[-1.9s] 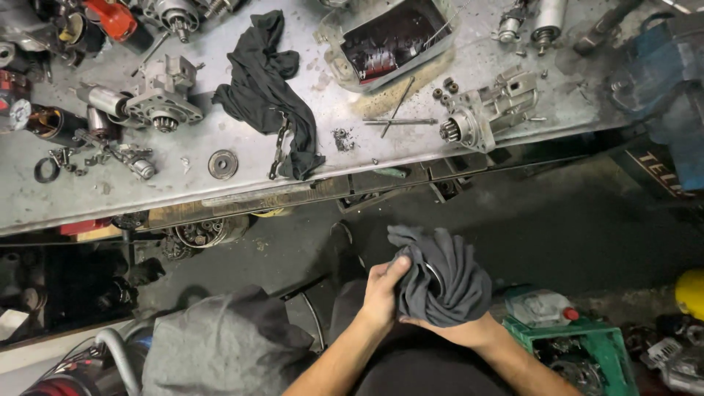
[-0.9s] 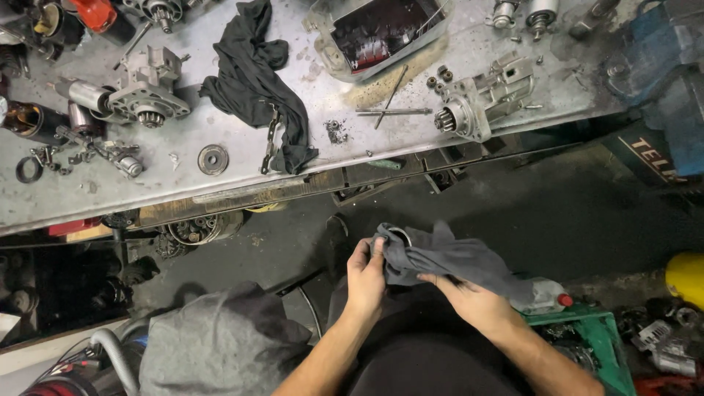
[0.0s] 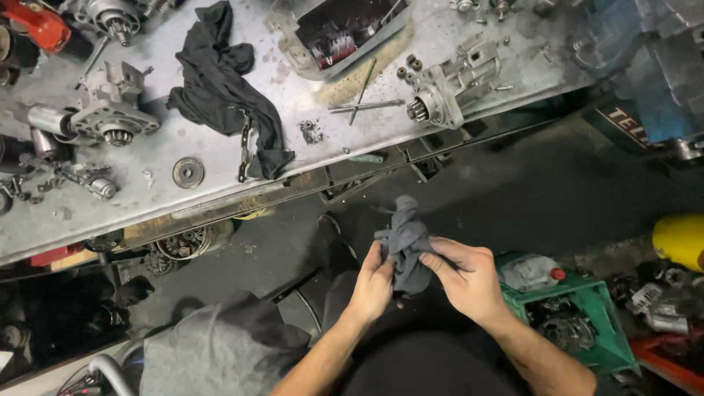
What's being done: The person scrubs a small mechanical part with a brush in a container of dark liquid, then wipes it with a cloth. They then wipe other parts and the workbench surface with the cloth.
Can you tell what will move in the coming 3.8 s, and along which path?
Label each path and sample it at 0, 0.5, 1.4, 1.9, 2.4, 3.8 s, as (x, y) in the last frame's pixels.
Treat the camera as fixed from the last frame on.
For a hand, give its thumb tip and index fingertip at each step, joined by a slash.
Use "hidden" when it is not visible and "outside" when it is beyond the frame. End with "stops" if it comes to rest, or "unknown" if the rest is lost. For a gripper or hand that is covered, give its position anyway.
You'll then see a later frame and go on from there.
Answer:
dark grey wiping cloth: (408, 246) (384, 236) (380, 237) (387, 246) (393, 252) (396, 254)
left hand: (393, 259)/(396, 243) (362, 243)/(391, 234) (376, 239)/(375, 229) (391, 257)/(385, 245) (408, 275)/(403, 249) (411, 286)/(407, 259)
right hand: (423, 258)/(423, 242) (382, 300)/(398, 233) (397, 274)/(391, 229) (403, 254)/(392, 240) (401, 272)/(398, 245) (405, 254)/(404, 241)

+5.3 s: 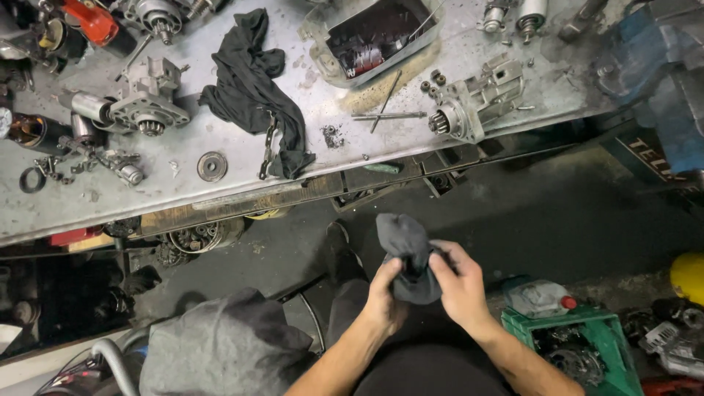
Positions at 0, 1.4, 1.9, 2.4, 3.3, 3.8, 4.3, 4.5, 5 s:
dark grey wiping cloth: (409, 256) (409, 256) (388, 251) (404, 261) (357, 248) (331, 238) (328, 223) (331, 228) (322, 218)
left hand: (394, 263)/(411, 249) (398, 257)/(407, 245) (408, 263)/(395, 247) (413, 254)/(407, 241) (355, 248)/(358, 239) (327, 225)/(331, 223) (333, 214)/(341, 212) (330, 209)/(338, 212) (322, 206)/(329, 206)
right hand: (435, 256)/(429, 245) (401, 308)/(409, 285) (402, 310)/(413, 283) (408, 305)/(420, 275) (368, 297)/(372, 270) (316, 281)/(338, 261) (316, 242)/(332, 214) (316, 257)/(341, 223) (307, 265)/(326, 239)

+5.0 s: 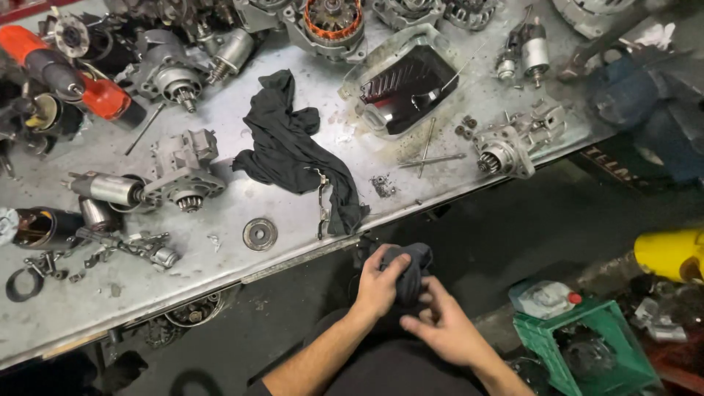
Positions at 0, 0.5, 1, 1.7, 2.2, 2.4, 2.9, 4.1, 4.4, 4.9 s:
dark grey wiping cloth: (405, 270) (406, 269) (396, 254) (410, 285) (455, 287) (412, 294) (440, 287) (395, 291) (371, 285) (378, 290)
round metal end cap: hidden hidden hidden hidden hidden hidden (419, 255) (499, 285) (557, 314) (592, 289)
left hand: (406, 258)/(407, 256) (404, 258)/(399, 250) (411, 258)/(387, 236) (397, 258)/(408, 253) (397, 251)/(398, 248) (403, 245)/(410, 244) (389, 237)/(413, 242) (368, 250)/(377, 254) (359, 250)/(363, 261) (369, 254)/(367, 270)
right hand: (403, 324)/(410, 290) (425, 290)/(425, 274) (447, 271)/(473, 250) (437, 288)/(433, 268) (539, 302)/(541, 306) (410, 377)/(412, 355) (478, 294)/(475, 271) (533, 296)/(500, 270) (602, 353)/(576, 271) (555, 305)/(599, 264)

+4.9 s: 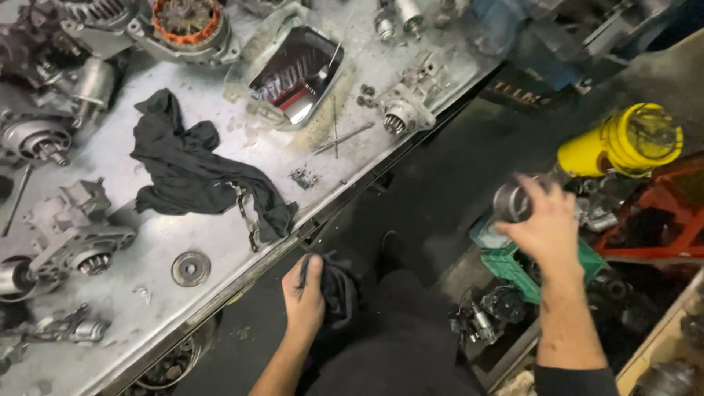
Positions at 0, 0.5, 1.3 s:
dark grey wiping cloth: (338, 289) (352, 280) (375, 294)
round metal end cap: (519, 200) (514, 204) (471, 245)
left hand: (314, 259)/(320, 274) (341, 261)/(342, 263) (373, 283)/(382, 292)
right hand: (497, 228)/(516, 176) (507, 225)/(510, 172) (511, 243)/(436, 211)

